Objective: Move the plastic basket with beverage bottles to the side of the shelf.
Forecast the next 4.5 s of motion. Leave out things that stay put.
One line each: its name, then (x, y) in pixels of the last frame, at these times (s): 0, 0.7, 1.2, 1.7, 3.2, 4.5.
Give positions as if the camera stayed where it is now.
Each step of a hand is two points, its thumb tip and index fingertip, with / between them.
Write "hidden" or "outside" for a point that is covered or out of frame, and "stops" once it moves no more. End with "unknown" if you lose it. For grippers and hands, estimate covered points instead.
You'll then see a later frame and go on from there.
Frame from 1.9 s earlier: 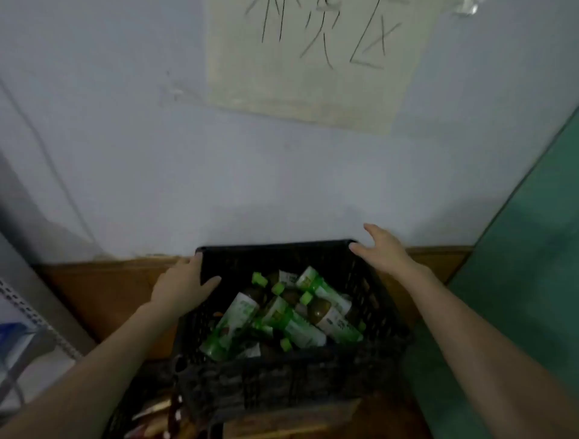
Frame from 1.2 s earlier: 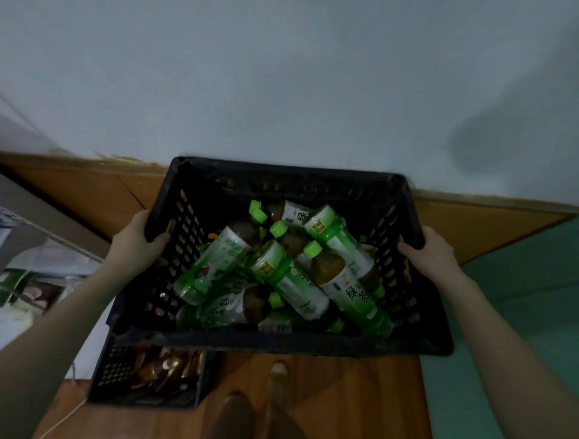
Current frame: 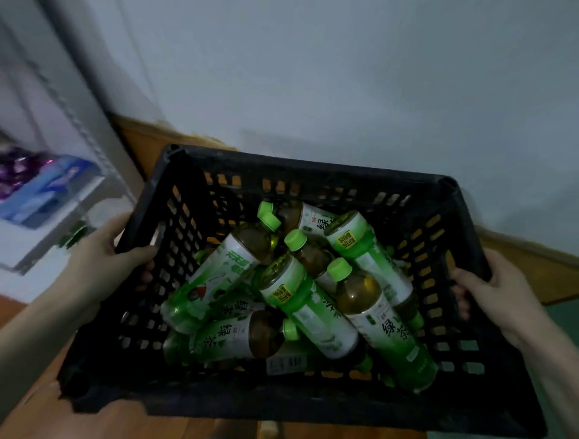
black plastic basket: (303, 290) outside outside outside outside outside
right hand: (456, 269)/(458, 257) outside/(76, 423) outside outside outside outside

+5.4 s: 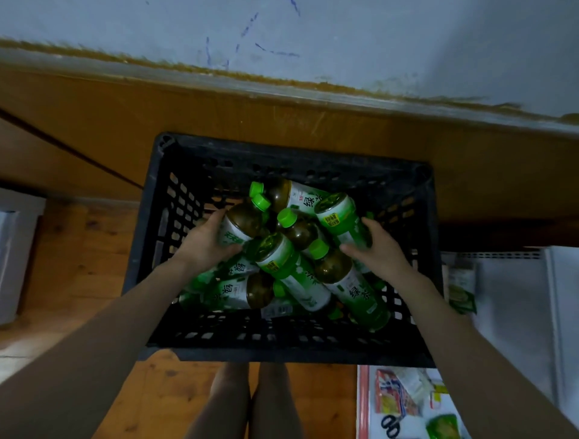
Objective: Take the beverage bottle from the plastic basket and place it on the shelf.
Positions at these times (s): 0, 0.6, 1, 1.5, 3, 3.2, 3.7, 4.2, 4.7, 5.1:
green tea bottle: (224, 240) (231, 219) (358, 226) hidden hidden hidden hidden hidden hidden hidden
green tea bottle: (348, 234) (379, 212) outside hidden hidden hidden hidden hidden hidden hidden
left hand: (244, 244)/(228, 203) (255, 227)/(240, 163) (451, 265)/(428, 131) unknown
right hand: (340, 244)/(358, 216) (370, 215)/(387, 186) outside unknown

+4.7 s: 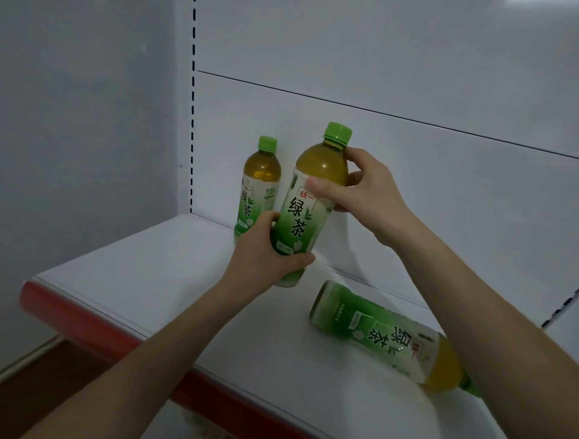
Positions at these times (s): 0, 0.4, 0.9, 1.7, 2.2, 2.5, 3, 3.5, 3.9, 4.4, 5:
green tea bottle: (308, 206) (296, 214) (290, 207) stops
green tea bottle: (394, 338) (394, 338) (394, 338) (388, 328) (399, 240) (363, 232) (335, 222) (328, 219) (334, 218) stops
left hand: (315, 252)/(293, 212) (264, 290)/(244, 271) (264, 290)/(246, 269) (358, 337)/(359, 283) (381, 285)/(360, 249) (317, 294)/(300, 247) (283, 311)/(263, 278) (280, 313)/(262, 277) (275, 299)/(263, 265) outside/(88, 395) unknown
right hand: (307, 176)/(329, 144) (293, 197)/(310, 166) (284, 192)/(303, 160) (405, 354)/(403, 323) (411, 243)/(399, 241) (348, 237)/(360, 223) (324, 228)/(343, 214) (318, 225)/(339, 213) (338, 260)/(354, 240) (185, 306)/(204, 247) unknown

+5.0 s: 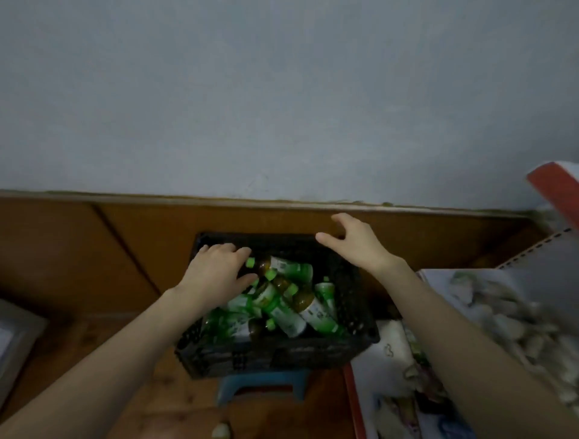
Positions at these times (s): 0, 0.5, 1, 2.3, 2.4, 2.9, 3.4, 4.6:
green tea bottle: (280, 310) (280, 310) (282, 309) outside outside outside outside outside
green tea bottle: (315, 312) (315, 312) (314, 312) outside outside outside outside outside
left hand: (259, 271)/(254, 242) (250, 306)/(242, 280) (279, 297)/(265, 278) (504, 193)/(470, 180) outside/(550, 178) outside outside outside
right hand: (317, 233)/(330, 213) (296, 305)/(308, 292) (300, 318)/(307, 298) outside unknown

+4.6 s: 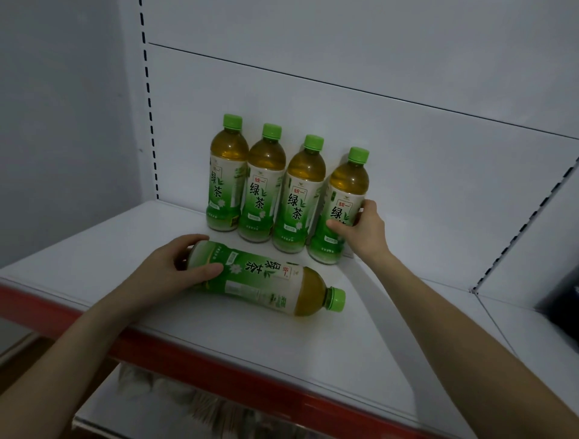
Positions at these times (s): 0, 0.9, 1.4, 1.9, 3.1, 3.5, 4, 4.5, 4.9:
green tea bottle: (264, 279) (339, 238) (389, 239) (390, 231) (382, 221) stops
left hand: (220, 272)/(219, 234) (316, 275)/(276, 236) (343, 315)/(318, 272) (327, 330)/(312, 293) (303, 311)/(276, 277) (25, 438)/(9, 391) unknown
right hand: (329, 220)/(353, 202) (364, 239)/(355, 250) (382, 235)/(406, 209) (394, 228)/(402, 205) (317, 244)/(323, 239) (80, 279)/(98, 237) outside outside outside

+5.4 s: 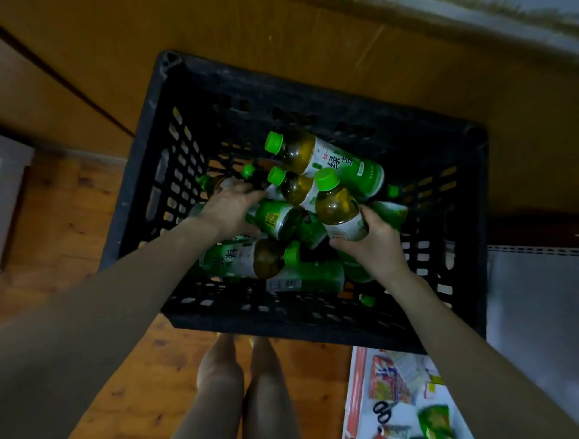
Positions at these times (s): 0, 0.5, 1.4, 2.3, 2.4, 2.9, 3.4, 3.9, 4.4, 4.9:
green tea bottle: (344, 222) (358, 227) hidden hidden hidden hidden hidden hidden hidden hidden
green tea bottle: (253, 208) (266, 199) hidden hidden hidden hidden hidden hidden hidden hidden
left hand: (260, 231)/(266, 187) (274, 221)/(278, 175) unknown
right hand: (329, 240)/(346, 203) (338, 246)/(357, 210) unknown

